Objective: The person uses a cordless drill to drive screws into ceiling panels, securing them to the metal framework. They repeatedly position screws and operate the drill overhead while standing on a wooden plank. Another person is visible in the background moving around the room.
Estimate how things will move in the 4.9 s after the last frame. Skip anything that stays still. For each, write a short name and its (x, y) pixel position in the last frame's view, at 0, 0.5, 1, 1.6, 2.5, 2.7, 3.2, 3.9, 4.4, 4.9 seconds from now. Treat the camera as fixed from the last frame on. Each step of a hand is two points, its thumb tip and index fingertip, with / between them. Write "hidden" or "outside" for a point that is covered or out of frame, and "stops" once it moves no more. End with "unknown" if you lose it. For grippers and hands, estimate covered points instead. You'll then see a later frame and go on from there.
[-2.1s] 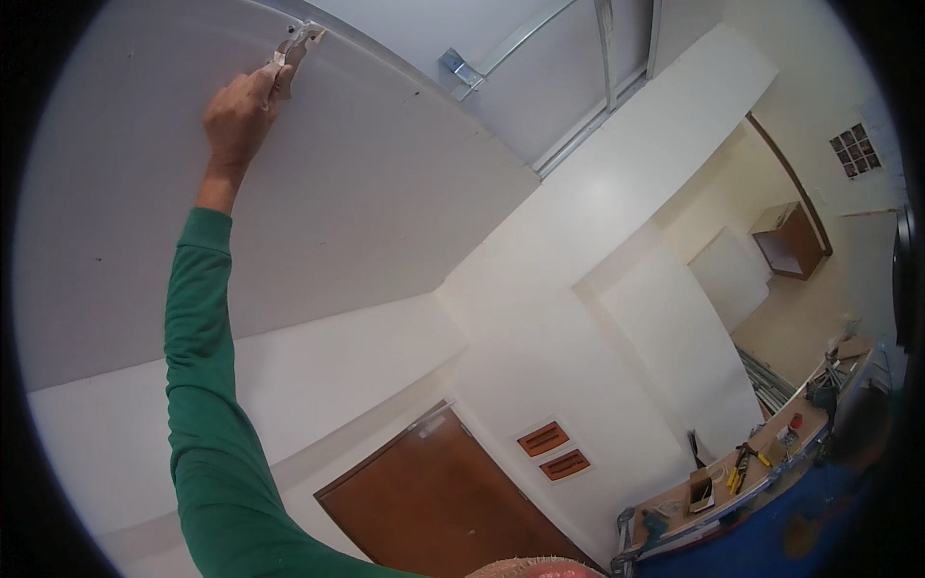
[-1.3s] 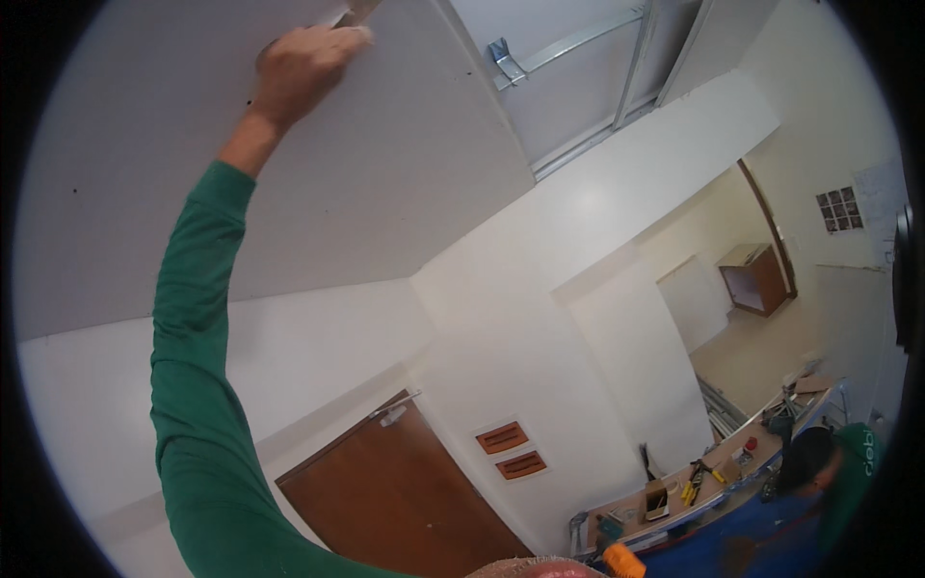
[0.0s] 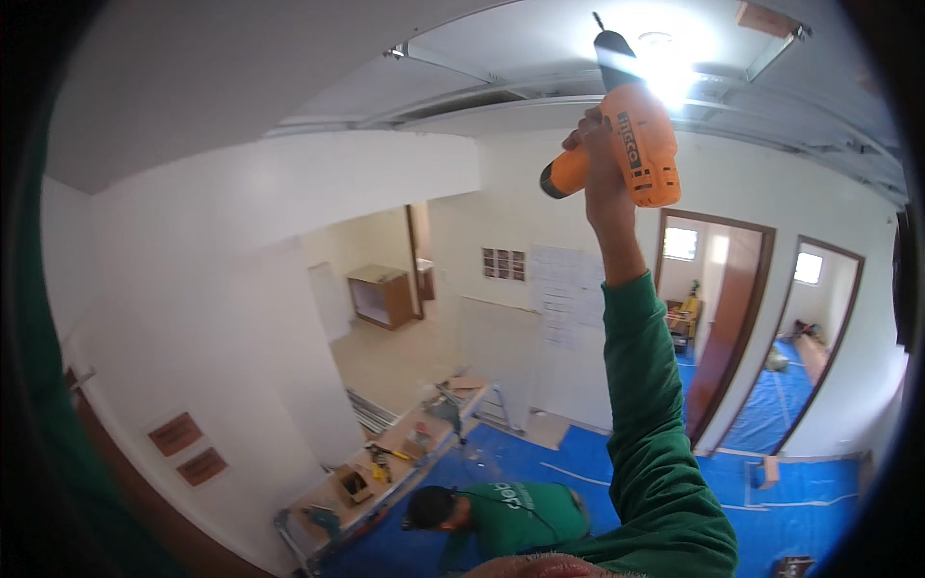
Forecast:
orange cordless drill: (636, 137) (647, 108) (701, 101) hidden hidden hidden outside (802, 474) (795, 536) (751, 564)
right hand: (587, 126)/(592, 117) (619, 120)/(631, 99) (658, 114)/(667, 100) (795, 488)/(819, 471) (737, 577)/(764, 567) outside outside (756, 466)/(764, 442) (757, 522)/(773, 503) (709, 545)/(730, 527)

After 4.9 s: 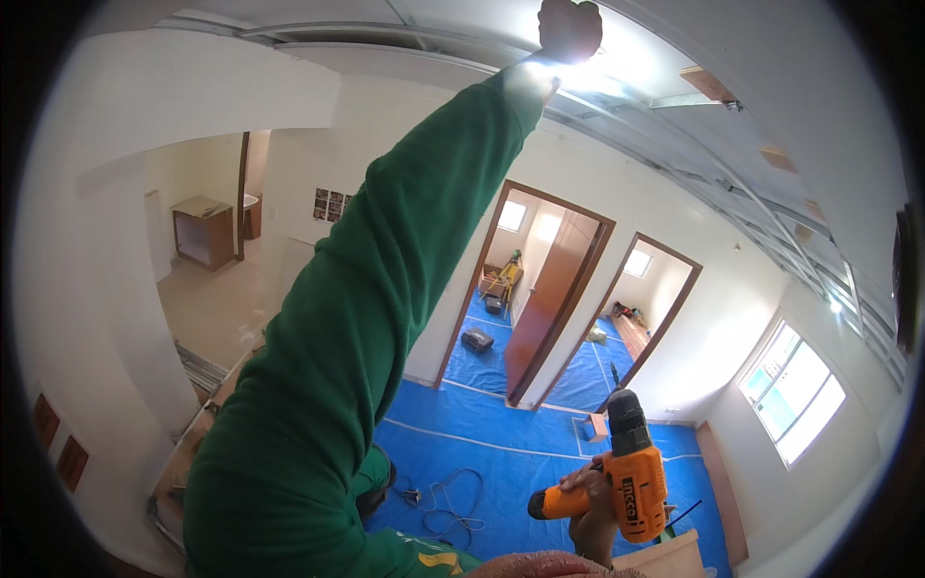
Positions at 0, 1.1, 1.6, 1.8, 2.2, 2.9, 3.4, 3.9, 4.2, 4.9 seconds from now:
orange cordless drill: (636, 486) (630, 513) (686, 419) (658, 272) (561, 101) (552, 59) (552, 60) (530, 51) (532, 49) (538, 58)
left hand: outside outside outside (597, 7)/(614, 34) (562, 4)/(561, 27) outside outside outside outside outside
right hand: (590, 474)/(602, 458) (587, 494)/(603, 479) (632, 398)/(642, 380) (599, 247)/(599, 235) (527, 68)/(522, 63) (518, 21)/(512, 16) (521, 21)/(512, 16) (527, 7)/outside outside (522, 10)/(509, 6)

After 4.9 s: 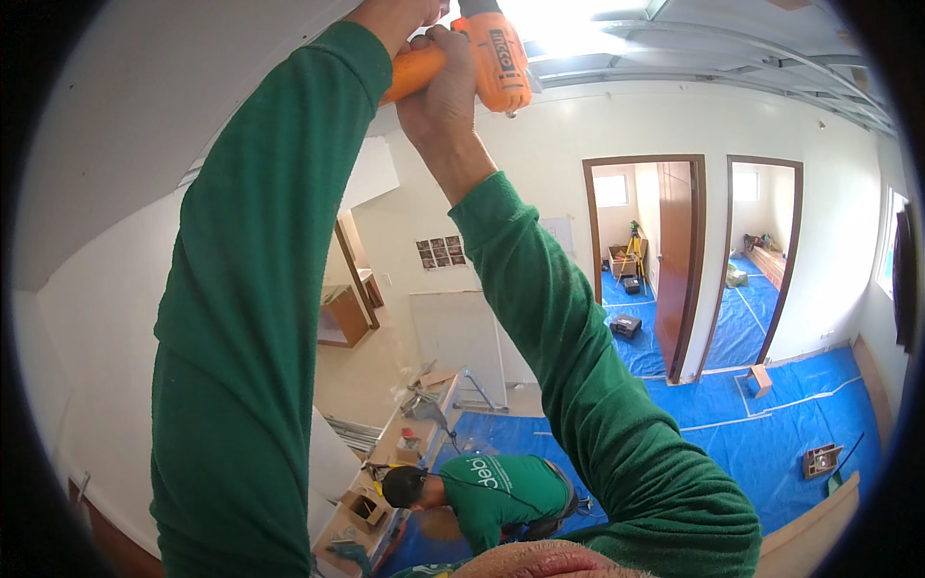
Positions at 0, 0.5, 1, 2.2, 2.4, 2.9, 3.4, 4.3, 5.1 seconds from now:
orange cordless drill: (491, 59) (499, 56) (497, 53) (488, 54) (475, 55) (474, 58) (470, 54) (472, 41) (646, 406)
left hand: outside outside outside outside outside outside outside outside (456, 491)/(459, 496)
right hand: (440, 30)/(430, 33) (440, 37)/(436, 39) (440, 39)/(443, 38) (430, 34)/(439, 30) (415, 38)/(421, 38) (415, 42)/(426, 36) (410, 44)/(424, 34) (414, 37)/(419, 31) (597, 399)/(606, 383)

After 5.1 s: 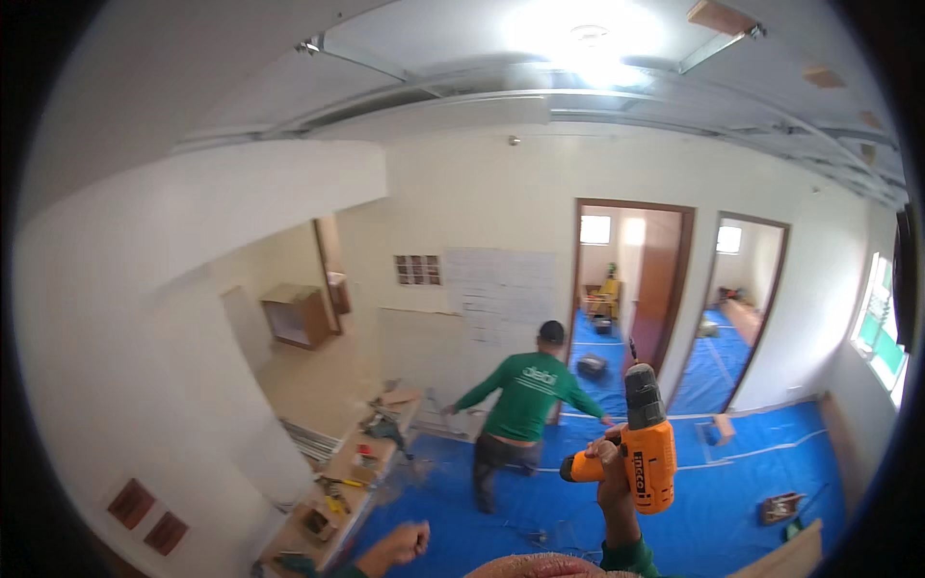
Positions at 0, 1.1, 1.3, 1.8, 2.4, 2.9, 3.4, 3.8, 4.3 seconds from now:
orange cordless drill: (649, 457) (692, 548) (729, 552) (760, 558) (730, 528) (687, 535) (677, 534) (673, 543) (678, 547)
left hand: (431, 520)/(434, 525) (584, 236)/(584, 255) (562, 1)/(570, 11) outside (589, 486)/(592, 485) (647, 522)/(648, 526) (648, 528)/(650, 531) (643, 554)/(645, 557) (579, 537)/(584, 534)
right hand: (602, 447)/(611, 432) (658, 545)/(665, 533) (699, 547)/(706, 536) (734, 556)/(741, 547) (702, 531)/(710, 516) (665, 530)/(683, 518) (672, 524)/(670, 522) (677, 533)/(658, 535) (683, 558)/(664, 546)

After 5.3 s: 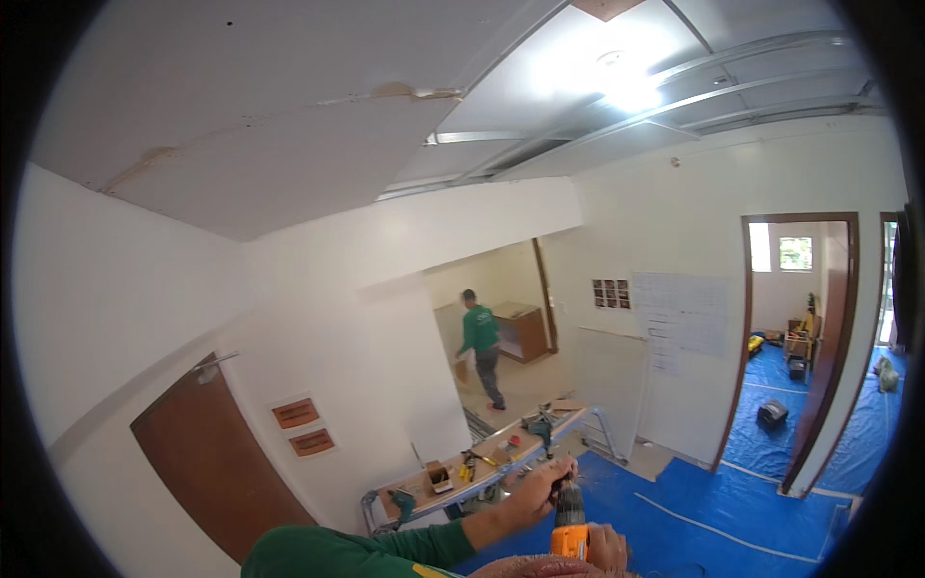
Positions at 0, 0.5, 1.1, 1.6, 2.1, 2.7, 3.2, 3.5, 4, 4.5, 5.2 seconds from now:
orange cordless drill: (569, 536) (636, 325) (599, 129) (601, 115) (610, 115) (575, 116) (573, 108) (569, 108) (571, 108) (574, 108) (579, 109)
small black screw: (569, 325) (579, 166) hidden hidden hidden hidden hidden hidden hidden hidden hidden
left hand: (565, 456)/(573, 469) (582, 183)/(603, 186) (536, 33)/(553, 41) (537, 25)/(551, 34) (534, 25)/(519, 25) outside stops
right hand: (575, 536)/(581, 522) (616, 314)/(626, 311) (560, 140)/(570, 137) (562, 127)/(573, 121) (562, 120)/(567, 120) (535, 121)/(538, 122) (537, 118)/(541, 116) (533, 118)/(539, 117) (538, 116)/(545, 115) stops

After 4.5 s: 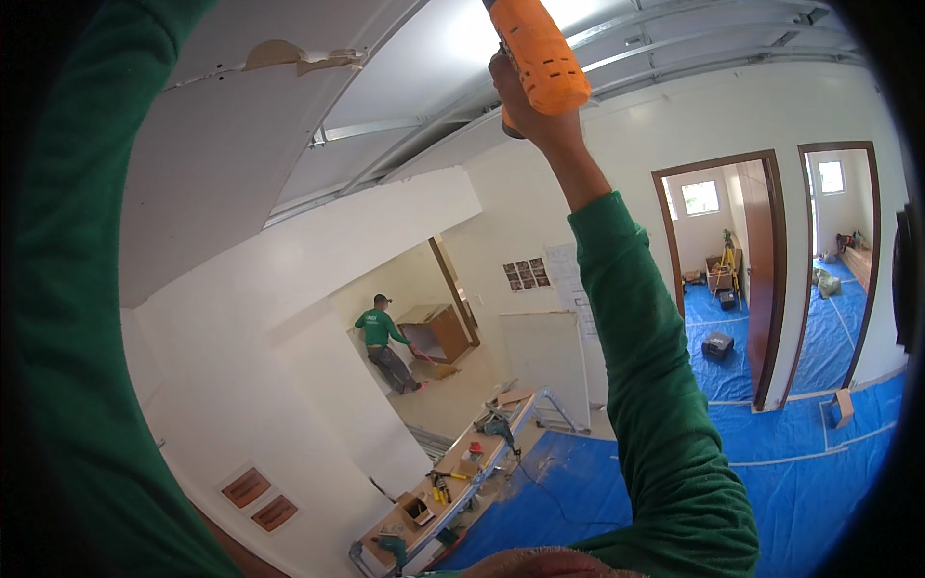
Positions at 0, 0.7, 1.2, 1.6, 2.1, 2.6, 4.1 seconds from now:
orange cordless drill: (539, 51) (543, 52) (538, 51) (539, 52) (536, 42) (536, 40) (706, 437)
left hand: outside outside outside outside outside outside (569, 241)/(546, 219)
right hand: (496, 60)/(499, 59) (490, 67)/(502, 59) (496, 63)/(500, 59) (496, 57)/(502, 53) (492, 57)/(506, 42) (499, 58)/(510, 38) (666, 434)/(671, 428)

